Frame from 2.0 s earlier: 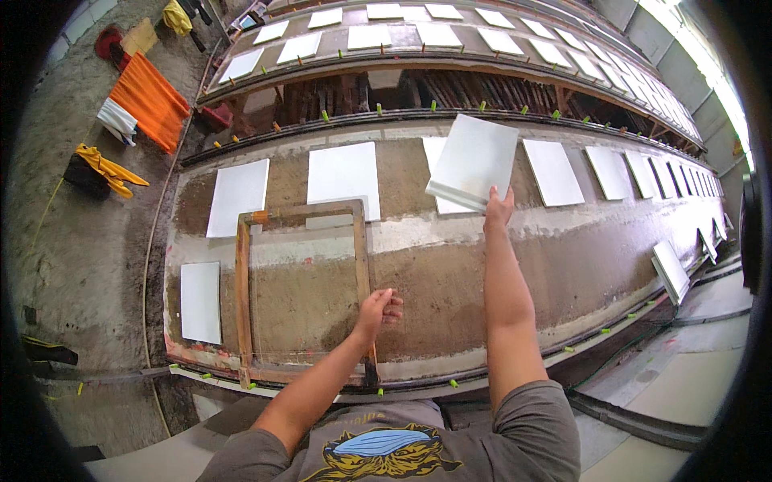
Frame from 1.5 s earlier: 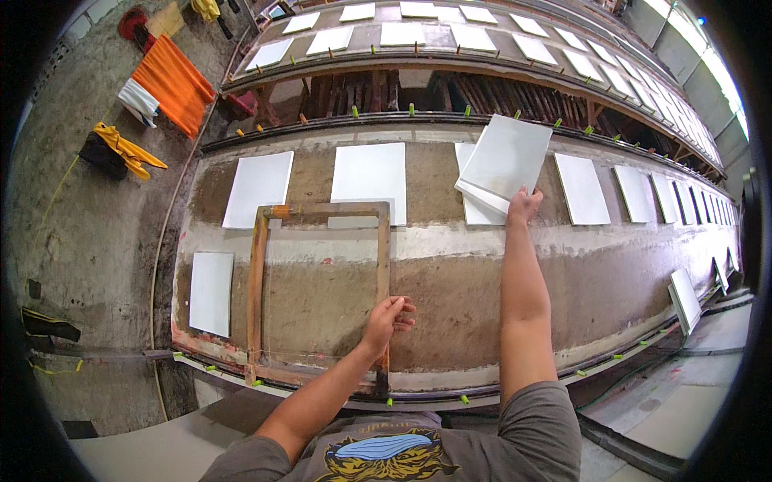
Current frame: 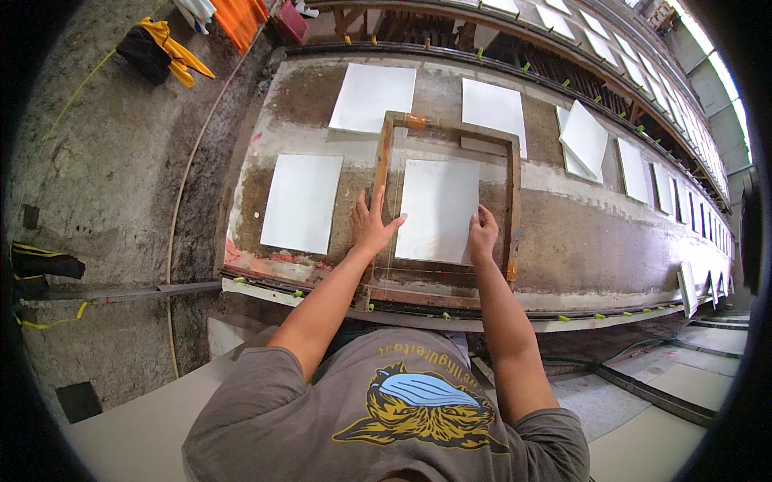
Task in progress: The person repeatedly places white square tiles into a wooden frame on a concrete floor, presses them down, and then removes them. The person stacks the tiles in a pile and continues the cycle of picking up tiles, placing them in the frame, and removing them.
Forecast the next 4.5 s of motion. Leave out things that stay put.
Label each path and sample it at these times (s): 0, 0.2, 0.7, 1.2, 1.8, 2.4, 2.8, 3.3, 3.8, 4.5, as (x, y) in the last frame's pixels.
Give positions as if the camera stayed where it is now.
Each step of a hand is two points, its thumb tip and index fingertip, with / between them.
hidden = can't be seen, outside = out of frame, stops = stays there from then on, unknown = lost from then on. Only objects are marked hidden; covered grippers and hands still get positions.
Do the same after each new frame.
left hand: (402, 220)/(382, 188) (404, 223)/(380, 185) (401, 228)/(380, 185) (399, 230)/(379, 186) (400, 230)/(379, 185) (429, 223)/(423, 191) (437, 219)/(426, 189) (436, 221)/(426, 190) (438, 218)/(427, 187) (434, 217)/(425, 183)
right hand: (472, 215)/(477, 205) (469, 219)/(475, 209) (468, 225)/(476, 215) (466, 225)/(473, 214) (456, 224)/(465, 204) (440, 224)/(458, 202) (444, 214)/(460, 192) (450, 168)/(452, 156) (454, 227)/(460, 213) (501, 233)/(521, 223)

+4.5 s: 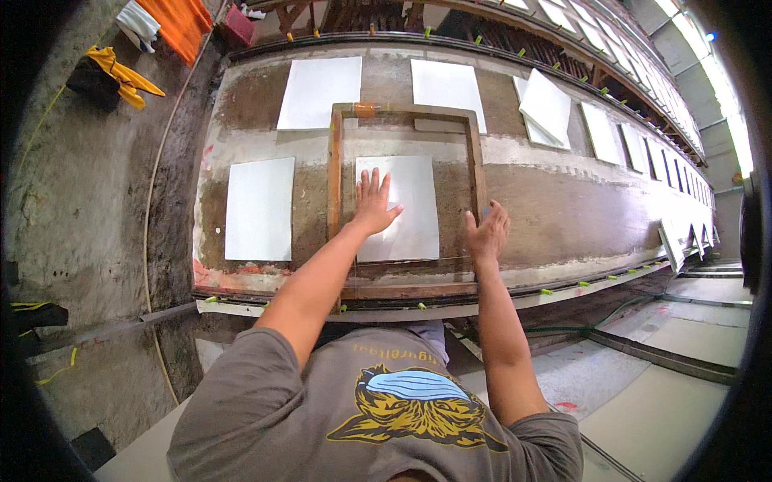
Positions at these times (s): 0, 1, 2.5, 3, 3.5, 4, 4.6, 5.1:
wooden frame: (407, 199) (407, 203) (480, 190) (457, 190) (449, 191) (449, 191) (458, 187) (492, 177)
stack of white tiles: (545, 106) (545, 106) (545, 106) (545, 106) (549, 103) (526, 68) stops
left hand: (398, 206)/(384, 172) (340, 216)/(329, 213) (431, 222)/(415, 211) (409, 233)/(394, 228) (408, 234)/(393, 227) (411, 236)/(395, 228) (409, 232)/(391, 224) (447, 207)/(429, 198)
right hand: (469, 213)/(489, 201) (476, 235)/(492, 221) (543, 220)/(551, 204) (527, 189)/(533, 180) (544, 132)/(545, 139) (533, 98)/(531, 99) (519, 201)/(524, 181) (551, 205)/(559, 186)

